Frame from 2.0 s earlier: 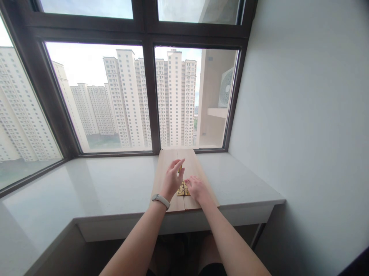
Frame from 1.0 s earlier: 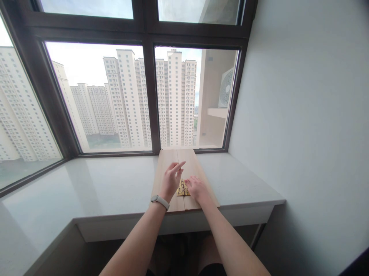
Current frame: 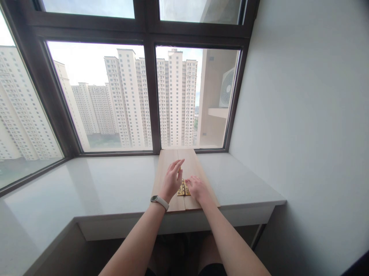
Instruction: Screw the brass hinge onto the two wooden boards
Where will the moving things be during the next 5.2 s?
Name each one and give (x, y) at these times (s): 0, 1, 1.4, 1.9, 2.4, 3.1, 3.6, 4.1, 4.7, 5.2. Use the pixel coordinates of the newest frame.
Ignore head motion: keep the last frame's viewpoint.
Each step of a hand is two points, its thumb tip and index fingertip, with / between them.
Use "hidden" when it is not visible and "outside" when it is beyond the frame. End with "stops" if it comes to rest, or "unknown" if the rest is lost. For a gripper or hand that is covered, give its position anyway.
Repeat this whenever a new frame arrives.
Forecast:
small yellow and black screwdriver: (179, 172) (174, 168) (167, 166) (173, 165) (190, 164) (192, 169) (189, 169) stops
left hand: (182, 170)/(185, 160) (173, 166)/(175, 157) (168, 164)/(167, 155) (174, 167)/(173, 161) (183, 181)/(176, 167) (187, 200)/(176, 182) stops
right hand: (187, 180)/(186, 180) (180, 178)/(181, 174) (181, 176)/(178, 178) (181, 165)/(180, 163) (187, 162)/(189, 163) (189, 166)/(191, 167) (186, 166)/(189, 167) (187, 166)/(190, 165) (188, 169)/(187, 168) (187, 170)/(188, 169)

